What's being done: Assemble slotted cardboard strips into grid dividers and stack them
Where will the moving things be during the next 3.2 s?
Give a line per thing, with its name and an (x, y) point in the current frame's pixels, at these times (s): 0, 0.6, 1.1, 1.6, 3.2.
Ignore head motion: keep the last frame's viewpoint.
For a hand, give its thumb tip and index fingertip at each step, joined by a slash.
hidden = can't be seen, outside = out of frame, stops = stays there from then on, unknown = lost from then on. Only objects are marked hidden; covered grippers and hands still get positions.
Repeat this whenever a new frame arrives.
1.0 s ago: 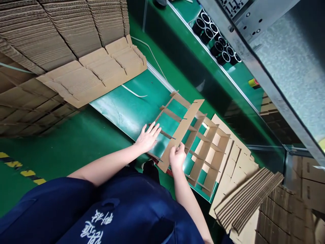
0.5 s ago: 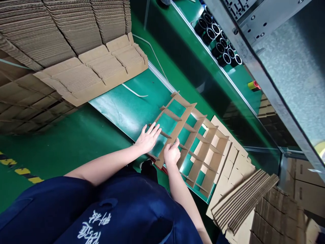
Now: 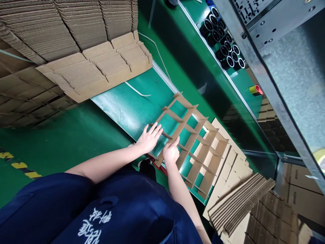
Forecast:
cardboard grid divider: (189, 147) (189, 147) (189, 147) (191, 147) outside
short slotted cardboard strip: (177, 134) (176, 134) (174, 134) (177, 137) outside
right hand: (171, 144)/(181, 138) (170, 142)/(179, 137) (177, 123)/(185, 118) (202, 156)/(208, 150) outside

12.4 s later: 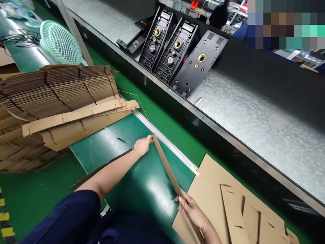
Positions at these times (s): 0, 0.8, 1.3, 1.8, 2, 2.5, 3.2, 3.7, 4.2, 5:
short slotted cardboard strip: (112, 163) (127, 146) (128, 147) (125, 149) (122, 153) (123, 153) (130, 142) (120, 148) (119, 149) (122, 146)
long slotted cardboard strip: (175, 186) (180, 166) (183, 171) stops
long slotted cardboard strip: (234, 217) (234, 217) (203, 200) (175, 184) (164, 178) (164, 173) (170, 178) stops
long slotted cardboard strip: hidden hidden hidden hidden hidden hidden (237, 242) (233, 229) (219, 198) (146, 176)
left hand: (148, 143)/(151, 137) (151, 132)/(156, 125) (138, 141)/(141, 136) (136, 143)/(139, 138) (135, 144)/(138, 133) (136, 144)/(140, 133) (136, 141)/(140, 130) (120, 149)/(122, 146) (119, 150)/(121, 148) (118, 150)/(123, 143)
right hand: (180, 197)/(176, 187) (200, 179)/(200, 174) unknown

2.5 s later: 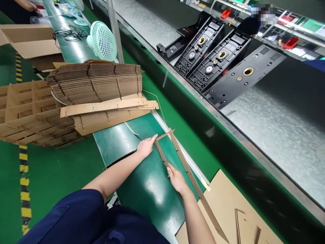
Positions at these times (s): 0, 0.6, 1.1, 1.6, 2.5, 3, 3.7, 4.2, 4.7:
short slotted cardboard strip: (138, 150) (146, 141) (135, 144) (135, 146) (138, 144) (141, 142) (140, 142) stops
long slotted cardboard strip: (175, 180) (180, 186) stops
long slotted cardboard strip: hidden outside outside (236, 224) (156, 178) (161, 191) stops
long slotted cardboard strip: hidden hidden hidden hidden hidden hidden (137, 199) (134, 192) (131, 201)
left hand: (151, 144)/(156, 135) (152, 141)/(157, 132) (136, 146)/(137, 143) (135, 147)/(136, 145) (134, 146)/(139, 140) (113, 157)/(117, 154) (111, 157)/(113, 150) (110, 157)/(116, 149) (113, 165)/(119, 155)
right hand: (167, 168)/(166, 163) (231, 230)/(240, 231) outside (220, 226)/(223, 212) (151, 175)/(152, 170) unknown

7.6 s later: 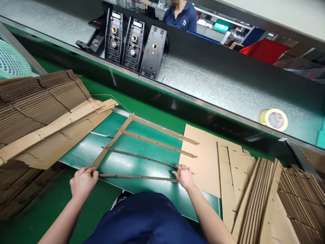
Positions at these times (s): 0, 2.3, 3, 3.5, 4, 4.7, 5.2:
long slotted cardboard strip: (145, 159) (139, 161) stops
long slotted cardboard strip: (140, 178) (113, 182) (129, 187) (133, 187) (171, 188) stops
short slotted cardboard strip: hidden hidden (201, 167) (193, 168) (194, 171) (193, 174) (192, 176)
left hand: (95, 171)/(96, 170) (176, 215)/(184, 207) (174, 207)/(182, 205) (179, 209)/(181, 206) (184, 178)/(186, 179) (189, 159)/(193, 155) (188, 157)/(191, 158)

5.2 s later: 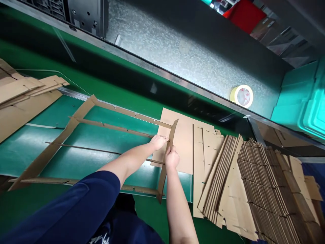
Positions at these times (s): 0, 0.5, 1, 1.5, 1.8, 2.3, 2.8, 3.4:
left hand: (163, 142)/(167, 142) (168, 135)/(170, 133) (166, 125)/(172, 123) (168, 141)/(168, 139) (164, 143)/(167, 143) (167, 124)/(177, 120) stops

